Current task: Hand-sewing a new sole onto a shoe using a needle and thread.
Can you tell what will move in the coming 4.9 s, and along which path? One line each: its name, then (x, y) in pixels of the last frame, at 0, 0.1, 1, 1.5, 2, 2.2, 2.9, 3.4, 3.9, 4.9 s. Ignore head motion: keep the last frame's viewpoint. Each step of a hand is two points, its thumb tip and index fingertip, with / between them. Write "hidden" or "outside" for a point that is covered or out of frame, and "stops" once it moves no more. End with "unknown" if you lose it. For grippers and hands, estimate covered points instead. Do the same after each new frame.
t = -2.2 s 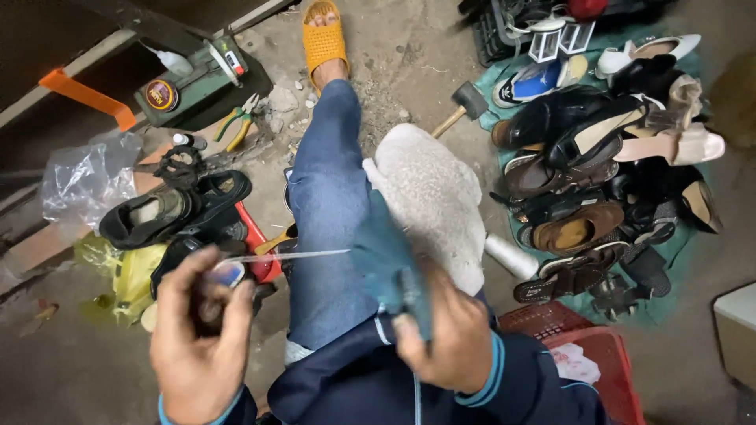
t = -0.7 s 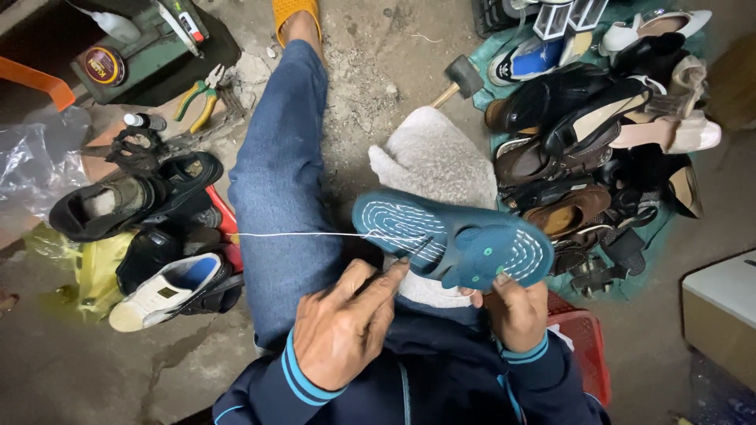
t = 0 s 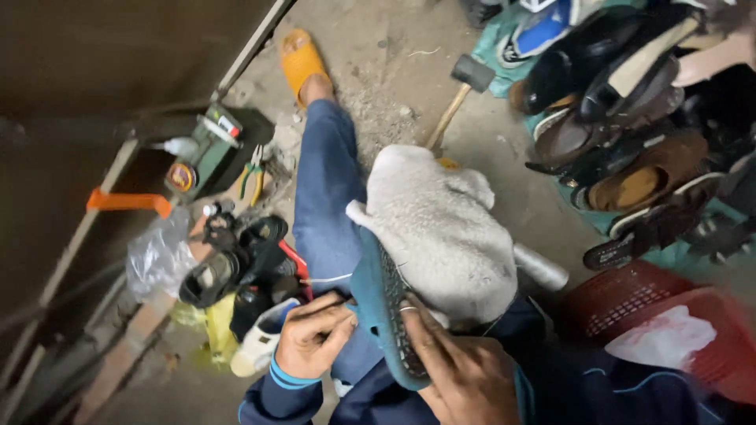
teal rubber slipper: (385, 307) (386, 306) (387, 309) (371, 314) (375, 315) (375, 312) (378, 318) (359, 325) (374, 337) (442, 257)
sewing awl: (337, 307) (339, 300) (341, 301) (337, 311) (334, 320) (331, 316) (340, 314) (293, 343) (357, 325) (371, 313)
white thread: (331, 279) (329, 279) (328, 283) (418, 267) (408, 288) (318, 286) (325, 283) (322, 316) (317, 292) (315, 298)
left hand: (351, 317)/(359, 316) (353, 314)/(360, 310) (361, 313)/(338, 335) (332, 311)/(335, 317) (345, 331)/(336, 333) (353, 328)/(347, 318) (362, 323)/(351, 313) (319, 341)/(288, 361) (406, 334)/(364, 310) (381, 317)/(390, 301)
right hand: (412, 354)/(408, 311) (430, 359)/(410, 309) (412, 364)/(404, 310) (533, 228)/(552, 221) (421, 312)/(424, 301) (412, 307)/(418, 306) (403, 308)/(385, 287) (396, 309)/(388, 291) (504, 412)/(471, 366) (515, 253)/(510, 241)

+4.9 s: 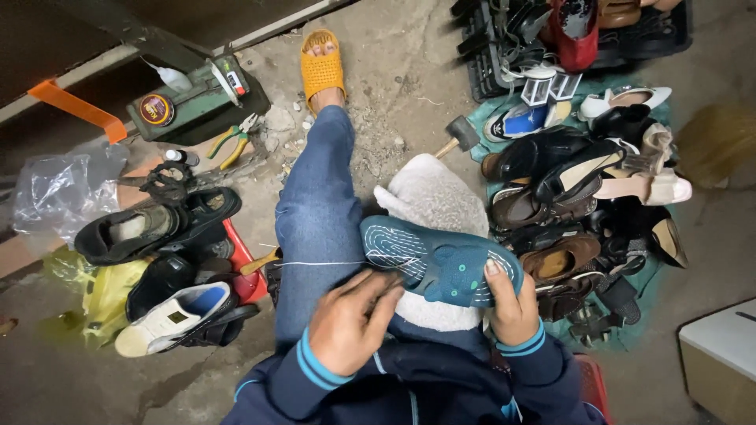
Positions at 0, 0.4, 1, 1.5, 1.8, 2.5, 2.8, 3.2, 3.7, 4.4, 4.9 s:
teal rubber slipper: (441, 261) (443, 263) (441, 267) (439, 268) (440, 269) (373, 288) (373, 288) (407, 282) (458, 261) (458, 258) (441, 276)
sewing awl: (384, 287) (398, 271) (379, 289) (393, 273) (373, 294) (266, 312) (244, 294) (316, 287) (399, 293) (416, 275) (384, 290)
white thread: (321, 263) (317, 263) (301, 267) (301, 265) (311, 267) (444, 280) (418, 273) (330, 250) stops
left hand: (397, 291)/(403, 281) (410, 268)/(406, 268) (387, 286)/(370, 298) (412, 277)/(396, 271) (393, 296)/(387, 301) (296, 301)/(296, 344) (264, 283)/(279, 306) (321, 310)/(325, 269) (399, 315)/(412, 292) (418, 305)/(430, 272) (377, 302)/(398, 280)
right hand: (486, 279)/(493, 265) (488, 273)/(494, 274) (485, 272)/(471, 275) (489, 279)/(483, 296) (485, 285)/(476, 268) (566, 277)/(555, 295) (495, 309)/(504, 279) (417, 318)/(419, 283) (515, 275)/(482, 309) (511, 276)/(488, 296) (447, 331)/(458, 326)

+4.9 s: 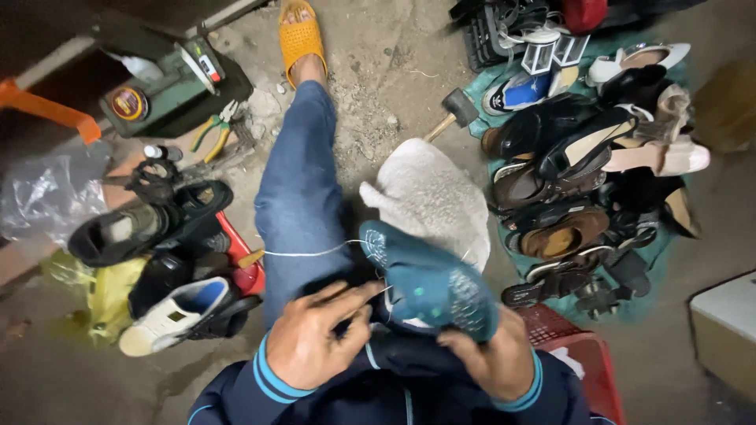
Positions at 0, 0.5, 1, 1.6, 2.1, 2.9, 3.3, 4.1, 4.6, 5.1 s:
teal rubber slipper: (429, 281) (398, 283) (381, 297) (350, 302) (325, 296) (306, 312) (312, 322) (349, 319) (386, 258) (409, 239)
sewing awl: (369, 297) (342, 288) (328, 302) (307, 309) (291, 306) (272, 311) hidden hidden hidden (277, 276)
white thread: (313, 253) (313, 253) (314, 252) (299, 253) (280, 251) (266, 253) (268, 245) (299, 267) (328, 252) (329, 256)
left hand: (362, 311)/(384, 286) (364, 297)/(364, 294) (354, 300)/(338, 308) (328, 312)/(302, 318) (316, 309)/(325, 299) (301, 309)/(267, 321) (295, 320)/(244, 342) (336, 317)/(283, 329) (365, 273)/(308, 268) (324, 274)/(273, 290)
right hand: (440, 332)/(452, 326) (398, 333)/(418, 300) (464, 321)/(463, 330) (409, 331)/(401, 331) (358, 294)/(353, 278) (327, 335)/(321, 320) (328, 336)/(319, 320) (361, 359)/(342, 337) (434, 267)/(413, 250) (437, 244)/(427, 230)

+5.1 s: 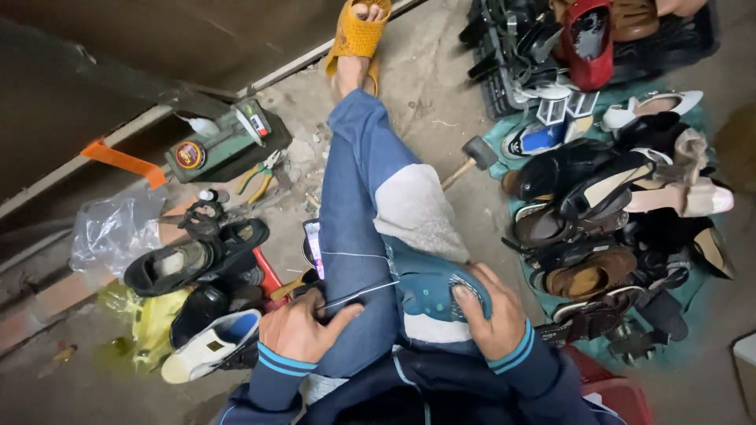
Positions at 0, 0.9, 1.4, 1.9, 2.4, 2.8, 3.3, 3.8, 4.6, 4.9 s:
teal rubber slipper: (435, 281) (388, 294) (449, 268) (450, 265) (457, 267) (456, 266) (454, 266) (455, 269) (391, 307) (391, 307)
sewing awl: (317, 311) (348, 310) (360, 309) (415, 297) (419, 279) (422, 273) (429, 270) (430, 274) (313, 314) (303, 317)
white thread: (360, 292) (348, 251) (342, 255) (338, 254) (339, 250) (339, 245) (341, 242) (343, 240) (462, 287) (450, 279)
left hand: (358, 310)/(313, 322) (367, 305)/(366, 291) (381, 304)/(379, 303) (435, 300)/(437, 295) (435, 275)/(432, 271) (420, 272)/(426, 276) (425, 270)/(423, 271) (425, 271)/(425, 272) (313, 316)/(310, 347) (297, 308)/(315, 328)
right hand: (460, 287)/(450, 272) (457, 376)/(450, 324) (502, 287)/(496, 269) (497, 275)/(503, 266) (505, 262)/(502, 292) (500, 266)/(499, 299) (499, 265)/(499, 300) (500, 272)/(502, 308) (561, 287)/(551, 295) (534, 303)/(529, 300)

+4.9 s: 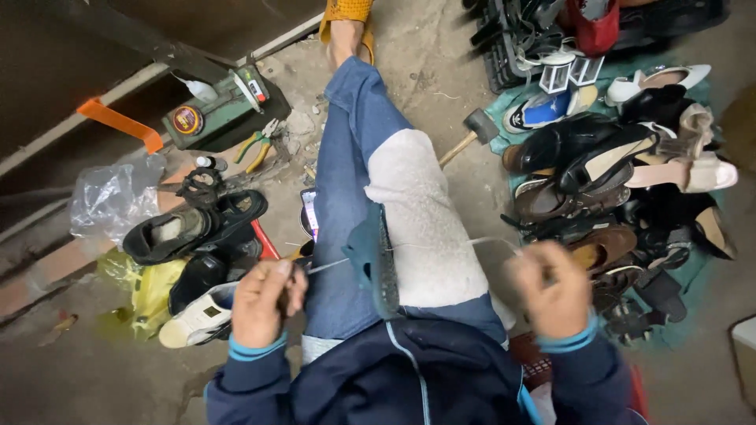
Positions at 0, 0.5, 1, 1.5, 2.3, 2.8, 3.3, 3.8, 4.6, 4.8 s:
teal rubber slipper: (374, 260) (452, 244) (455, 243) (455, 242) (448, 245) (399, 267) (377, 274) (374, 274) (385, 270) (379, 271)
sewing awl: (292, 272) (328, 289) (420, 268) (429, 255) (409, 260) (358, 274) (338, 279) (336, 282) (344, 273) (329, 278)
white thread: (443, 246) (346, 242) (353, 234) (353, 234) (353, 234) (353, 234) (470, 263) (392, 281) (394, 261) (383, 274)
left hand: (286, 262)/(304, 284) (333, 301)/(336, 268) (429, 288)/(437, 264) (442, 277)/(446, 246) (414, 273)/(427, 254) (375, 274)/(342, 280) (360, 273)/(359, 281) (357, 275)/(361, 273) (360, 281)/(373, 273) (350, 283)/(332, 287)
right hand: (524, 261)/(520, 259) (496, 255)/(490, 256) (510, 252)/(510, 265) (510, 249)/(503, 252) (489, 275)/(487, 263) (417, 326)/(420, 285) (521, 240)/(537, 253) (426, 288)/(428, 291) (429, 274)/(423, 243) (415, 279)/(405, 245)

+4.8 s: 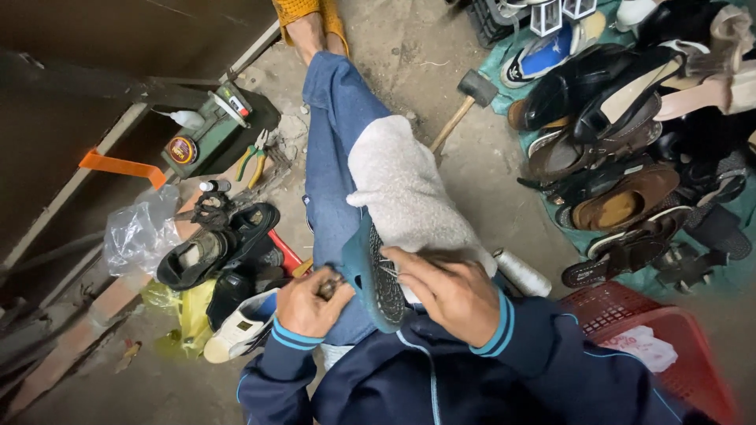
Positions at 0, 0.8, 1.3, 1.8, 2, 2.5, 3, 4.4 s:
teal rubber slipper: (373, 272) (371, 271) (439, 234) (439, 232) (435, 231) (434, 228) (430, 230) (376, 270)
sewing awl: (330, 284) (324, 304) (339, 293) (375, 277) (378, 264) (383, 240) (381, 250) (334, 297)
white thread: (389, 268) (430, 291) (361, 220) (402, 253) (356, 214) (432, 238) hidden (420, 257)
left hand: (352, 285)/(335, 293) (349, 299)/(348, 290) (354, 281)/(366, 269) (390, 274)/(385, 279) (392, 265)/(377, 287) (388, 227)/(395, 223) (391, 246)/(393, 243) (346, 288)/(350, 274)
right hand: (402, 279)/(385, 246) (426, 332)/(417, 325) (472, 235)/(466, 233) (471, 221)/(465, 236) (465, 215)/(465, 236) (463, 209)/(469, 240) (460, 214)/(471, 251) (404, 275)/(412, 277)

